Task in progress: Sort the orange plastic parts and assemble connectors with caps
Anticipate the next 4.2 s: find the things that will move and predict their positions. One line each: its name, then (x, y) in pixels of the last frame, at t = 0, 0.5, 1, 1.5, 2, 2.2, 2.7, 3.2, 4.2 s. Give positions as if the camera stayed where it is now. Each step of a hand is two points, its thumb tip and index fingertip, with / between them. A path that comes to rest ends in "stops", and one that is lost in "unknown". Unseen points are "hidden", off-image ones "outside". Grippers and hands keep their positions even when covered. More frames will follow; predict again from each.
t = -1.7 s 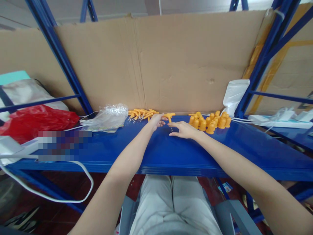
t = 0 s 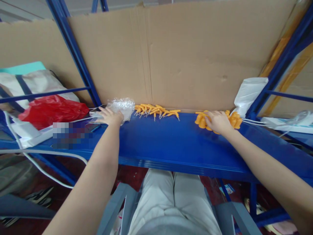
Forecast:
left hand: (120, 110)/(108, 106) (107, 110)/(93, 110) (143, 107)/(138, 100) (165, 120)/(167, 122) (164, 120)/(166, 123) (164, 120)/(166, 123) (163, 119)/(165, 121) (162, 123)/(164, 121) (174, 120)/(180, 117)
right hand: (205, 116)/(203, 114) (209, 115)/(207, 112) (213, 115)/(209, 112) (213, 117)/(212, 115) (210, 133)/(218, 133) (209, 133)/(216, 133) (208, 127)/(217, 129) (209, 121)/(220, 126) (192, 122)/(193, 121)

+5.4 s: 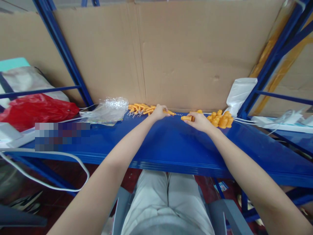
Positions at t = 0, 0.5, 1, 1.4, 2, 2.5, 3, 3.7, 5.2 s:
orange T-handle corkscrew: (168, 112) (168, 118) (169, 118) (171, 117) (169, 120) (169, 119) (168, 117) stops
left hand: (169, 116)/(167, 113) (169, 121)/(167, 119) (168, 120)/(166, 118) (170, 117)/(169, 110) (169, 123)/(169, 119) (170, 123)/(169, 121) (168, 121)/(168, 119) stops
right hand: (184, 120)/(185, 118) (184, 120)/(183, 118) (183, 121)/(181, 118) (184, 120)/(182, 116) (184, 121)/(184, 115) (185, 121)/(184, 115) (182, 121)/(184, 120) (185, 110)/(185, 117) (182, 116)/(186, 120)

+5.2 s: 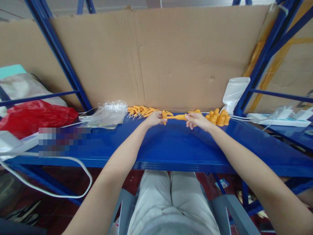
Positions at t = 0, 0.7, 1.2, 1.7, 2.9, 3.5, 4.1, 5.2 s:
left hand: (167, 121)/(168, 119) (168, 122)/(168, 118) (166, 122)/(165, 118) (166, 122)/(166, 119) (172, 119)/(167, 122) (174, 118)/(170, 118) stops
right hand: (181, 116)/(185, 120) (183, 111)/(187, 121) (179, 122)/(179, 115) (180, 121)/(180, 116) (180, 121)/(181, 118) (180, 121)/(182, 118) (180, 120)/(184, 122) (181, 120)/(185, 123)

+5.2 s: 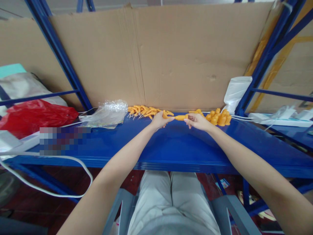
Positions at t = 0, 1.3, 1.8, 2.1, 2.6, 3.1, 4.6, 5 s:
left hand: (175, 117)/(171, 118) (170, 117)/(168, 115) (171, 117)/(169, 116) (173, 117)/(170, 116) (172, 115)/(169, 117) (174, 115)/(170, 114) (171, 117)/(169, 116) (169, 116)/(169, 115)
right hand: (182, 120)/(186, 122) (182, 115)/(186, 122) (182, 117)/(181, 116) (182, 117)/(183, 115) (181, 113)/(181, 114) (181, 116)/(181, 115) (181, 120)/(180, 121) (179, 116)/(180, 114)

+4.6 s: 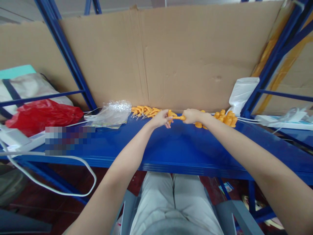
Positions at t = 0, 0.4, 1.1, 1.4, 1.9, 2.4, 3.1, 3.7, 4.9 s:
orange T-handle corkscrew: (172, 117) (170, 118) (171, 119) (172, 119) (171, 118) (170, 118) (171, 116) (170, 114) (185, 122)
orange bell-shaped cap: (184, 118) (183, 117) (184, 119) (184, 119) (184, 118) (183, 118) (184, 117) (182, 119) (188, 128)
left hand: (175, 118)/(173, 117) (173, 117)/(172, 117) (175, 119)/(173, 118) (174, 119)/(173, 118) (173, 119)/(173, 118) (175, 118)/(173, 118) (175, 117)/(172, 115) (170, 117)/(169, 115) (164, 116)/(166, 114)
right hand: (184, 122)/(184, 122) (182, 118)/(183, 116) (184, 120)/(183, 120) (184, 121)/(184, 120) (182, 120)/(183, 117) (183, 118)/(183, 116) (184, 119)/(184, 119) (179, 122)/(180, 119) (185, 124)/(185, 128)

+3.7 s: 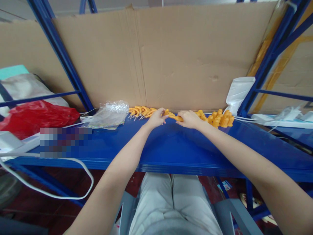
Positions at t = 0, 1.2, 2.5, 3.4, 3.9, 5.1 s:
orange T-handle corkscrew: (168, 114) (184, 121) stops
orange bell-shaped cap: (180, 119) (186, 128) stops
orange bell-shaped cap: hidden hidden (202, 124) (201, 123) (199, 119) (190, 114)
left hand: (168, 116)/(167, 114) (162, 116)/(164, 113) (162, 117)/(165, 115) (171, 117)/(174, 115) (170, 116)/(175, 116) (168, 119)/(168, 119)
right hand: (177, 122)/(178, 119) (183, 124)/(183, 127) (201, 128)/(202, 126) (198, 129)/(203, 127) (197, 124)/(199, 123) (189, 117)/(189, 115)

